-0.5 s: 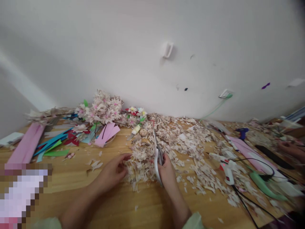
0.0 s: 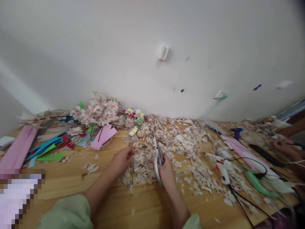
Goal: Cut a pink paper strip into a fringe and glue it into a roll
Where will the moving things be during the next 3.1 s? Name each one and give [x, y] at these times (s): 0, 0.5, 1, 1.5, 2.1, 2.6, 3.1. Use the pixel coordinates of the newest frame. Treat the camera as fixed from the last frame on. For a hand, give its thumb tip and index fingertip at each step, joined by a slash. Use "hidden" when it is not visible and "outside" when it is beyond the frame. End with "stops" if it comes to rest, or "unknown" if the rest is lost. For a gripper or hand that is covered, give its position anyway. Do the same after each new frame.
white-handled scissors: [157, 153] [156, 152] [157, 152] [154, 152] [158, 152] [161, 151] [163, 150]
left hand: [133, 157]/[136, 149] [127, 153]/[126, 148] [135, 156]/[137, 158] [141, 163]/[136, 159] [137, 162]/[130, 159] [132, 161]/[126, 159] [123, 158]/[123, 156]
right hand: [154, 158]/[157, 158] [151, 159]/[155, 159] [145, 163]/[152, 159] [144, 166]/[151, 161] [149, 160]/[154, 159] unknown

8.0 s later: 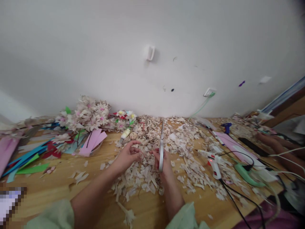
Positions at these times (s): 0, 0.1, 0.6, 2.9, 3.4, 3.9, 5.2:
white-handled scissors: [157, 145] [156, 145] [144, 154] [131, 172] [131, 172] hidden [130, 173]
pile of beige paper scraps: [144, 167] [139, 169] [126, 165] stops
left hand: [142, 155]/[142, 145] [138, 155]/[136, 145] [127, 170]/[130, 147] [111, 147]/[104, 145] [112, 148]/[104, 145] [109, 145]/[101, 139] [110, 146]/[101, 142]

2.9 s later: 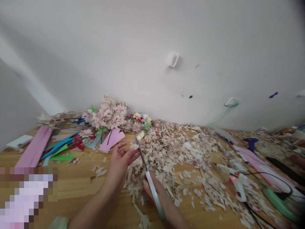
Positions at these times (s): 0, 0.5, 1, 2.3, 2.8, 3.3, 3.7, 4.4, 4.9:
white-handled scissors: [148, 175] [148, 175] hidden [148, 175] [148, 175] [154, 171] [159, 169] [162, 167] [162, 165]
small pale paper piece: [135, 147] [135, 147] [132, 145] [134, 146] [134, 146] [131, 145] [148, 159] [153, 169] [153, 168]
left hand: [134, 147]/[126, 144] [133, 148]/[126, 144] [133, 144]/[124, 138] [134, 146]/[124, 141] [133, 144]/[123, 140] [132, 144]/[121, 139] [145, 158]/[139, 151] [151, 169]/[150, 160] [151, 169]/[150, 160]

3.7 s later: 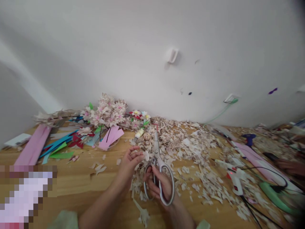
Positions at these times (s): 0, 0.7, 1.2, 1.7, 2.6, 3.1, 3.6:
white-handled scissors: [158, 165] [161, 163] [161, 161] [177, 160] [158, 167] [145, 172] [146, 171]
small pale paper piece: [146, 156] [152, 165] [151, 164] [156, 161] [132, 139] [134, 141] [134, 141]
left hand: [144, 155]/[137, 148] [150, 165]/[149, 157] [150, 165]/[149, 156] [153, 162]/[145, 155] [130, 140]/[122, 136] [133, 142]/[123, 136] [133, 143]/[123, 137]
right hand: [154, 165]/[148, 173] [153, 170]/[150, 168] [155, 169]/[152, 167] [158, 164]/[165, 162] unknown

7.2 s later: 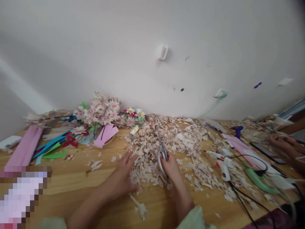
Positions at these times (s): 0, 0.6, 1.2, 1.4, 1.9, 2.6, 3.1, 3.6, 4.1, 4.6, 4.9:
white-handled scissors: [161, 148] [171, 151] [184, 157] [176, 155] [155, 158] [152, 171] [155, 171] [154, 167] stops
pink paper strip: [106, 135] [106, 135] [106, 135] [106, 135] [106, 135] [113, 130] [109, 136] [104, 190] [106, 195] [114, 185] [118, 174]
pile of beige paper scraps: [148, 161] [158, 160] [171, 145] [168, 148] stops
left hand: [138, 186]/[139, 157] [159, 189]/[152, 156] [175, 165]/[177, 151] [158, 160]/[160, 148] [124, 140]/[125, 133] [115, 127]/[115, 122] [100, 131]/[90, 121] [106, 172]/[101, 164] [109, 175]/[103, 176] unknown
right hand: [159, 157]/[161, 156] [168, 158]/[168, 157] [182, 165]/[183, 164] [171, 163]/[173, 160] [156, 165]/[157, 164] [160, 180]/[159, 176] [161, 179]/[161, 176] [161, 171]/[161, 166] [115, 196]/[103, 186] [112, 196]/[104, 194] [116, 183]/[113, 191]

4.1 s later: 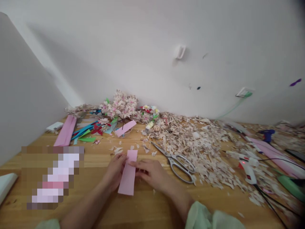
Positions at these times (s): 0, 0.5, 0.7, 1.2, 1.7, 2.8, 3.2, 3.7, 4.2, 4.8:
pink paper strip: [129, 172] [136, 164] [139, 156] [140, 157] [140, 157] [142, 161] [142, 170] [138, 164] [136, 161] [135, 159]
right hand: [136, 174]/[126, 164] [135, 172]/[128, 170] [138, 162]/[134, 170] [139, 158]/[138, 170] [138, 159]/[138, 170] [142, 164]/[140, 157] [143, 173]/[135, 165] [141, 165]/[145, 173] [141, 162]/[145, 171] [137, 164]/[137, 170]

